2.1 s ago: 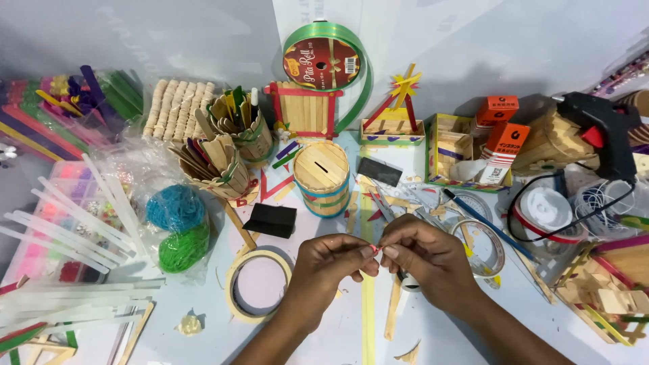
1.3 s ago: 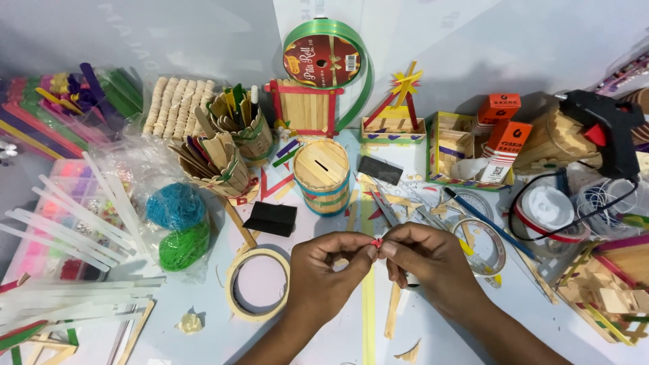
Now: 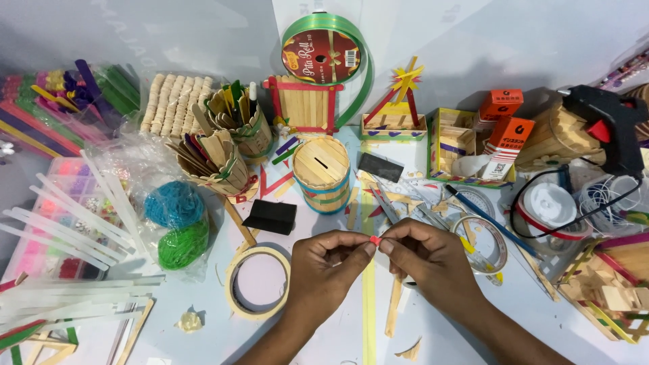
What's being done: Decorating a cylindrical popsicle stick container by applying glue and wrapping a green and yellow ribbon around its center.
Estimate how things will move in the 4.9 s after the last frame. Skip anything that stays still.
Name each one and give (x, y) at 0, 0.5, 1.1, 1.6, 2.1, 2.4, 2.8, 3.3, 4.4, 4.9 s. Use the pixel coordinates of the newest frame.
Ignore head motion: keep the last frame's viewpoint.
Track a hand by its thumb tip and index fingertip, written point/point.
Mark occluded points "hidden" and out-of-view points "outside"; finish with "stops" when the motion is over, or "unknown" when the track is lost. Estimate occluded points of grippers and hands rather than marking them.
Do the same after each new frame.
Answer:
small red heart cutout: (375, 240) (375, 240) (389, 265) (387, 243) (380, 241) (379, 240) (342, 215) (353, 219) (366, 195) (368, 193)
small red scrap piece: hidden hidden hidden hidden (385, 245) (376, 244) (364, 242) (357, 244) stops
left hand: (372, 246)/(374, 242) (371, 245)/(375, 246) (382, 267)/(387, 272) (381, 254)/(382, 256) (376, 247)/(376, 258) (374, 246)/(378, 253) (338, 228)/(343, 231) (350, 228)/(354, 232) (341, 202)/(287, 148) (345, 206)/(289, 161)
right hand: (383, 245)/(380, 249) (382, 244)/(379, 248) (393, 260)/(384, 258) (393, 242)/(389, 247) (399, 229)/(391, 234) (385, 246)/(383, 245) (368, 237)/(365, 242) (364, 215)/(357, 221) (376, 200)/(373, 190) (375, 194)/(370, 184)

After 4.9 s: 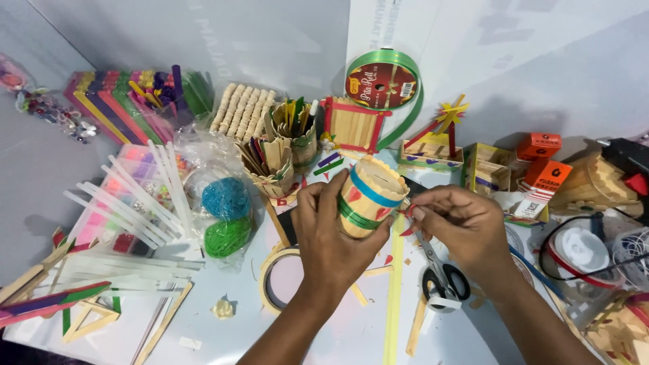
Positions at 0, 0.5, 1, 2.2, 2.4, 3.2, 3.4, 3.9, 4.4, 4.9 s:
cylindrical popsicle stick container: (369, 198) (369, 197) (369, 199) (372, 212) (374, 212) (370, 214) (369, 215) (372, 220) (373, 226) (376, 227)
small red heart cutout: (410, 211) (407, 211) (408, 212) (399, 209) hidden hidden hidden (383, 209) hidden hidden
left hand: (387, 220)/(344, 172) (386, 221)/(344, 173) (390, 222)/(345, 171) (395, 224)/(366, 181) (392, 222)/(370, 182) (391, 225)/(368, 185) (389, 221)/(368, 188) (393, 223)/(376, 195) (394, 228)/(382, 202) (388, 226)/(390, 204)
right hand: (416, 213)/(412, 203) (416, 215)/(411, 206) (418, 215)/(413, 207) (405, 205)/(399, 195) (403, 206)/(397, 198) (396, 209)/(389, 198) (393, 209)/(382, 200) (401, 197)/(392, 191) (397, 204)/(383, 210) (402, 208)/(387, 216)

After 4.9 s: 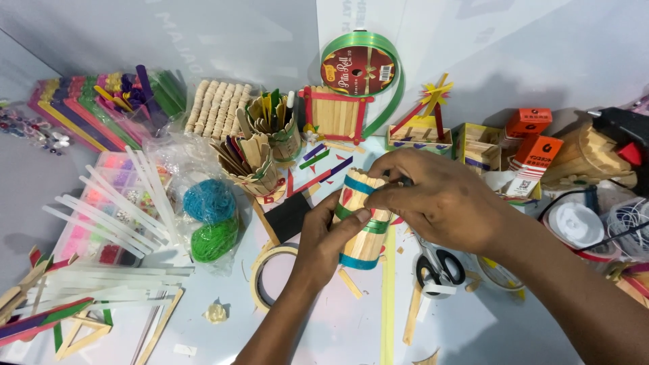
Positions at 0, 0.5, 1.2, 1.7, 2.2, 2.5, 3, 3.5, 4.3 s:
cylindrical popsicle stick container: (362, 218) (361, 219) (361, 217) (360, 218) (342, 216) (340, 215) (338, 213) (342, 215) (353, 224)
small red heart cutout: hidden hidden (374, 210) (360, 205) (347, 200) (341, 199) (337, 198) (348, 204) (361, 212)
left hand: (373, 217)/(376, 194) (379, 220)/(374, 200) (375, 216)/(370, 191) (371, 214)/(369, 192) (348, 207)/(351, 196) (342, 203)/(347, 190) (339, 203)/(346, 185) (350, 210)/(346, 188) (361, 218)/(361, 207)
right hand: (387, 197)/(372, 207) (386, 201)/(370, 209) (384, 207)/(374, 176) (374, 205)/(364, 178) (442, 168)/(440, 151) (459, 177)/(484, 187) (530, 147)/(534, 134) (501, 182)/(513, 173) (493, 182)/(510, 169)

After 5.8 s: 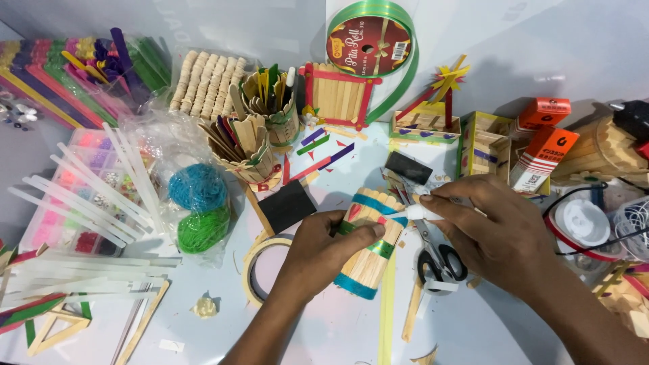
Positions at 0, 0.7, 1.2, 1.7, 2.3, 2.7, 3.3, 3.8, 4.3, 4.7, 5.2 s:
white glue bottle: (422, 212) (420, 213) (419, 212) (427, 211) (419, 221) (398, 219) (397, 218) (395, 221) (393, 217) (408, 208) (410, 206)
left hand: (382, 228)/(375, 238) (383, 227)/(376, 239) (383, 227)/(377, 238) (382, 228)/(377, 240) (383, 230)/(381, 229) (381, 229)/(378, 233) (380, 227)/(377, 233) (378, 229)/(377, 221) stops
right hand: (446, 213)/(428, 203) (443, 213)/(428, 206) (441, 214)/(426, 205) (438, 218)/(431, 199) (418, 233)/(421, 208) (396, 231)/(403, 209) (395, 234)/(402, 208) (395, 234)/(399, 208) (392, 232)/(401, 206) (406, 224)/(416, 198) (404, 220)/(418, 194)

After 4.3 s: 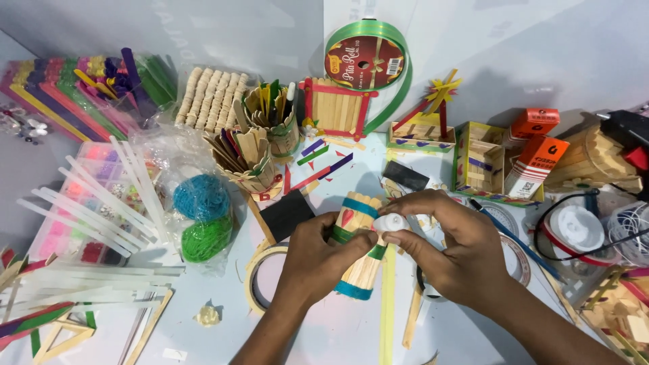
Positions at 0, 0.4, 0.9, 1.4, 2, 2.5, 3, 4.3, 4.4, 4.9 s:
cylindrical popsicle stick container: (360, 245) (362, 245) (362, 245) (361, 231) (360, 226) (359, 228) (355, 216) (387, 205) stops
small red heart cutout: hidden (375, 226) (375, 226) (371, 209) (376, 210) (379, 213) (360, 200) (375, 213) stops
white glue bottle: (390, 224) (405, 215) (407, 212) (429, 203) (422, 224) (408, 235) (434, 209) (453, 172) stops
left hand: (374, 233)/(371, 231) (375, 235)/(372, 235) (375, 234)/(374, 231) (371, 219)/(366, 210) (376, 222)/(364, 200) (377, 224)/(366, 198) (359, 217)/(333, 177) (370, 219)/(343, 193) (371, 220)/(360, 204) (369, 211)/(351, 218)
right hand: (389, 238)/(397, 213) (402, 230)/(411, 205) (401, 227)/(413, 201) (424, 215)/(445, 210) (420, 233)/(427, 215) (407, 243)/(451, 268) (443, 216)/(450, 201) (451, 176)/(451, 169) (448, 176)/(446, 163) (447, 178)/(446, 159)

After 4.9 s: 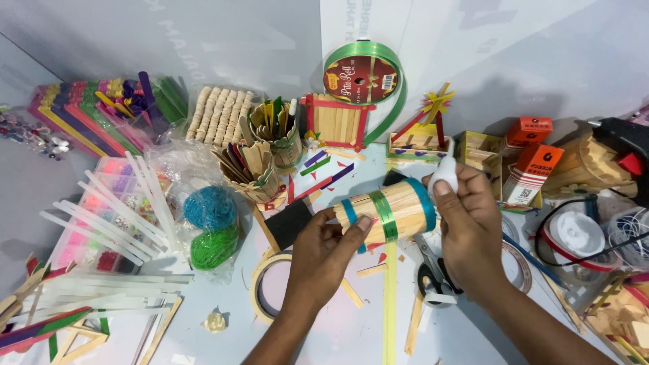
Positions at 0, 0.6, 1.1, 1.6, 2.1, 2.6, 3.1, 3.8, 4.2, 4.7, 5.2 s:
cylindrical popsicle stick container: (386, 214) (359, 200) (367, 205) (385, 218) (383, 227) (381, 231) (382, 233) (380, 233) (379, 230) (377, 229) (377, 237)
small red heart cutout: (373, 220) hidden hidden (376, 227) (379, 232) (382, 237) (385, 243) (385, 242) (385, 241) (383, 240) (373, 258)
white glue bottle: (443, 177) (447, 186) (487, 181) (485, 186) (482, 193) (482, 193) (482, 193) (482, 193) (482, 193) (482, 193) hidden
left hand: (366, 218)/(350, 225) (339, 208)/(314, 225) (350, 213)/(332, 222) (367, 224)/(343, 217) (377, 234)/(360, 230) (382, 238)/(373, 231) (378, 236)/(372, 228) (378, 237)/(365, 234) (376, 236)/(368, 225) (374, 235)/(364, 223) (363, 224)/(369, 227)
right hand: (442, 185)/(441, 168) (442, 189)/(465, 197) (484, 180)/(501, 161) (476, 184)/(486, 171) (392, 244)/(385, 234) (391, 245)/(384, 239) (394, 241)/(389, 237) (390, 242)/(386, 235) (395, 248)/(386, 234) (391, 248)/(384, 234) (382, 266)/(374, 227)

